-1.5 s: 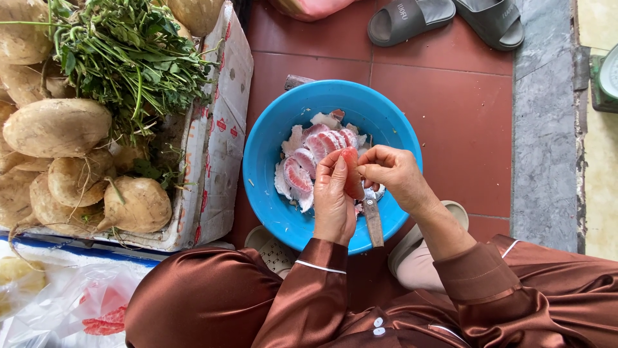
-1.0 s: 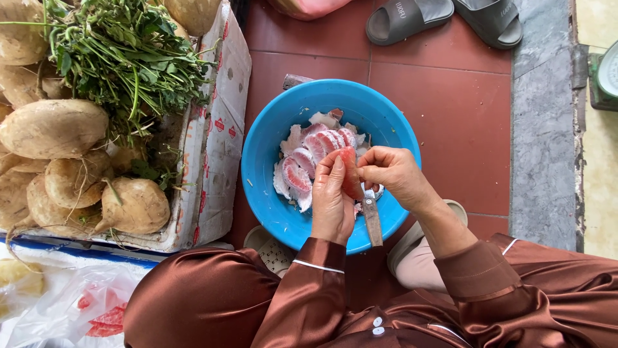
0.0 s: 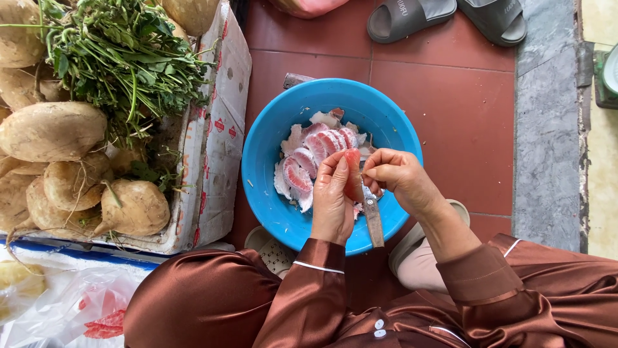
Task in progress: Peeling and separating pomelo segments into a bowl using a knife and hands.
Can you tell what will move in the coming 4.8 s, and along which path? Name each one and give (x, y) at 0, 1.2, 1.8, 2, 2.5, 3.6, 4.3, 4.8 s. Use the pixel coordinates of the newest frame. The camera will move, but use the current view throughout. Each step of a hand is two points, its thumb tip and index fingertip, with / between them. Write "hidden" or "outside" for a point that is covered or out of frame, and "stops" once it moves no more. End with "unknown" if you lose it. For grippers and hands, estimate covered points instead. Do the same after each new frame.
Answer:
peeled pink pomelo segment: (353, 174) (350, 172) (349, 172) (347, 171) (345, 171) (332, 176) (335, 178) (337, 180)
left hand: (343, 161)/(343, 155) (339, 160)/(338, 154) (338, 161)/(337, 153) (335, 160)/(333, 153) (334, 159)/(333, 151) (319, 162)/(319, 153) (321, 165)/(321, 156) (325, 165)/(324, 156)
right hand: (371, 173)/(366, 170) (366, 179)/(364, 173) (360, 184)/(360, 178) (364, 183)/(362, 177) (360, 183)/(359, 176) (336, 170)/(336, 165) (350, 169)/(347, 166) (346, 170)/(342, 166)

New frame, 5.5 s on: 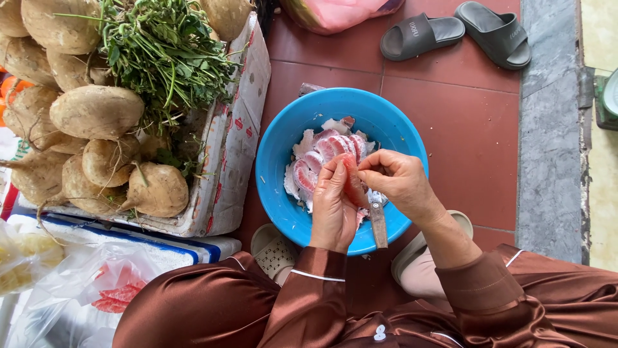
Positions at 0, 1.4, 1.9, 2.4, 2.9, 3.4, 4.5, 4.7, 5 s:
knife with dark blade and wooden handle: (376, 206) (376, 206) (374, 194) (379, 205) (404, 201) (410, 226) (395, 221) (380, 217) (383, 219)
peeled pink pomelo segment: (354, 181) (348, 179) (336, 180) (331, 183) (328, 184) (335, 183) (348, 183) stops
left hand: (338, 164)/(340, 158) (332, 160)/(339, 156) (309, 160)/(329, 157) (309, 159)/(328, 149) (305, 159)/(330, 147) (310, 157)/(335, 147) (327, 157)/(352, 154) (333, 160)/(355, 158) (331, 159)/(352, 160)
right hand: (365, 177)/(360, 171) (369, 175)/(367, 169) (370, 196)/(367, 175) (388, 217)/(388, 216) (420, 221)/(408, 195) (412, 234)/(394, 209) (402, 242)/(401, 193) (387, 239)/(387, 190) (388, 243)/(391, 193)

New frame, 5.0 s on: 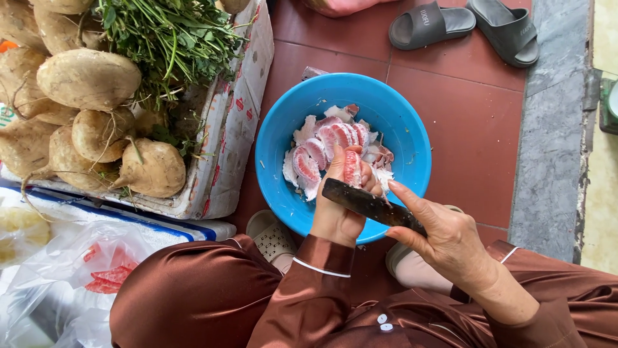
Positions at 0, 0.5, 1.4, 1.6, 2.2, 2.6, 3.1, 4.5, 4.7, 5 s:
knife with dark blade and wooden handle: (384, 211) (376, 204) (393, 193) (389, 199) (372, 197) (405, 192) (420, 181) (387, 195) (387, 194) (400, 195)
peeled pink pomelo segment: (352, 173) (364, 176) (364, 190) (364, 189) (368, 187) (367, 194) (367, 192) (369, 196) stops
left hand: (334, 147)/(355, 148) (350, 147)/(369, 151) (359, 149)/(375, 154) (356, 149)/(374, 153) (362, 150)/(382, 154) (368, 154)/(385, 159) (365, 158)/(384, 160) (374, 168)/(385, 159) (374, 166)/(388, 162) (374, 165)/(391, 166)
right hand: (388, 235)/(394, 184) (381, 227)/(381, 181) (409, 193)/(382, 173) (399, 210)/(381, 173) (378, 219)/(374, 178) (419, 190)/(390, 172) (443, 184)/(410, 167) (390, 222)/(387, 174) (392, 220)/(388, 177) (412, 214)/(397, 179)

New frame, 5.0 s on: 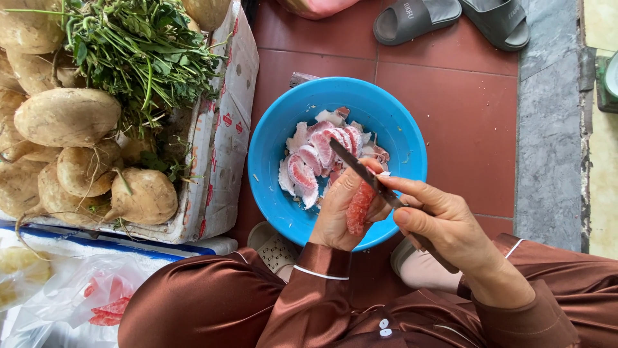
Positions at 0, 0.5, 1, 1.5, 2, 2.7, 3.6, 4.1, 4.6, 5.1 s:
knife with dark blade and wooden handle: (389, 197) (400, 199) (388, 201) (386, 197) (439, 177) (384, 162) (398, 193) (390, 184) (395, 186) (400, 183)
peeled pink pomelo segment: (360, 201) (361, 201) (358, 203) (361, 205) (346, 195) outside (87, 326) (94, 332) (107, 319) (101, 320)
left hand: (360, 169)/(377, 169) (356, 168)/(381, 166) (358, 169)/(374, 166) (363, 173)/(375, 168) (340, 161)/(361, 164) (37, 345)/(41, 339) (99, 315)/(87, 310) (113, 314)/(90, 307) (124, 306)/(106, 300) (115, 315)/(95, 306)
right hand: (402, 215)/(385, 181) (412, 205)/(390, 176) (398, 221)/(381, 172) (394, 222)/(383, 178) (457, 179)/(414, 150) (380, 171)/(380, 161) (383, 177)/(382, 168) (383, 179)/(384, 172) (386, 181)/(388, 175) (391, 177)/(392, 156)

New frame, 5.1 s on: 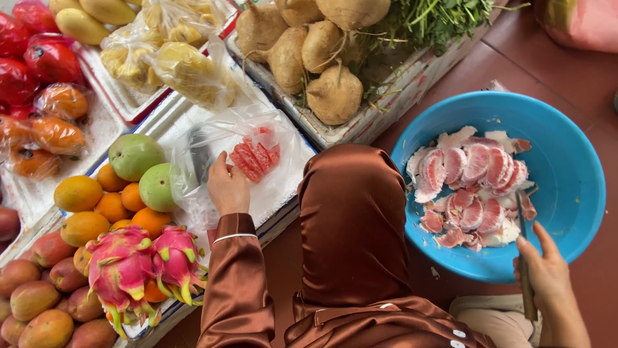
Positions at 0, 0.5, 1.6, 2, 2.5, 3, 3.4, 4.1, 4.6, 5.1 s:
knife with dark blade and wooden handle: (524, 253) (511, 266) (573, 244) (555, 271) (509, 262) (512, 257) (512, 259) (515, 234) (527, 239) (607, 271)
pomelo segment with white membrane: hidden hidden hidden (531, 201) (511, 187) (517, 189) (527, 194) (540, 216) (530, 216) (523, 233)
left hand: (233, 170)/(225, 154) (298, 150)/(295, 129) (488, 206)/(479, 193) (532, 183)/(537, 184) (512, 165)/(513, 170) (510, 172)/(513, 177) (519, 176)/(523, 183) (534, 200)/(536, 204) (515, 204)/(516, 215) (548, 214)/(559, 208)
right hand: (521, 241)/(535, 225) (524, 242)/(521, 226) (559, 250)/(539, 253) (567, 263)/(577, 235) (499, 273)/(524, 237) (510, 273)/(525, 236) (507, 274)/(528, 238) (506, 250)/(550, 216) (514, 256)/(533, 225) outside/(586, 248)

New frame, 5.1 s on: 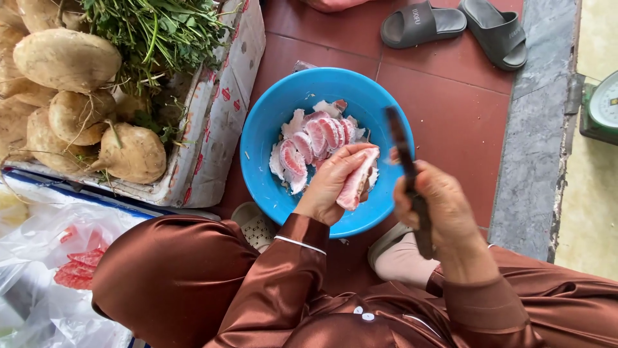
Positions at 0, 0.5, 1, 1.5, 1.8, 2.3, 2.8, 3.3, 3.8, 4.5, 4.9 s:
knife with dark blade and wooden handle: (410, 179) (378, 200) (378, 185) (394, 191) (411, 193) (423, 184) (417, 191) (419, 186) (426, 187) (412, 189) (442, 193)
pomelo segment with white membrane: (358, 178) (365, 178) (366, 184) (369, 191) (367, 195) (364, 200) (375, 180) (374, 196) (370, 189) (367, 178) (330, 160)
left hand: (363, 153)/(370, 143) (362, 152)/(370, 142) (372, 153)/(377, 147) (376, 163)/(382, 147) (378, 162)/(386, 151) (376, 171)/(386, 162) (403, 186)/(383, 172) (392, 196)/(383, 200) (382, 173)/(384, 161) (356, 150)/(369, 136) (310, 132)/(320, 115)
right hand: (425, 169)/(394, 167) (375, 214)/(382, 166) (376, 207)/(384, 156) (401, 195)/(389, 173) (423, 181)/(401, 167) (437, 171)/(414, 155) (426, 184)/(409, 168) (431, 174)/(409, 163) (448, 166)/(414, 157) (424, 175)/(405, 162) (462, 173)/(443, 173)

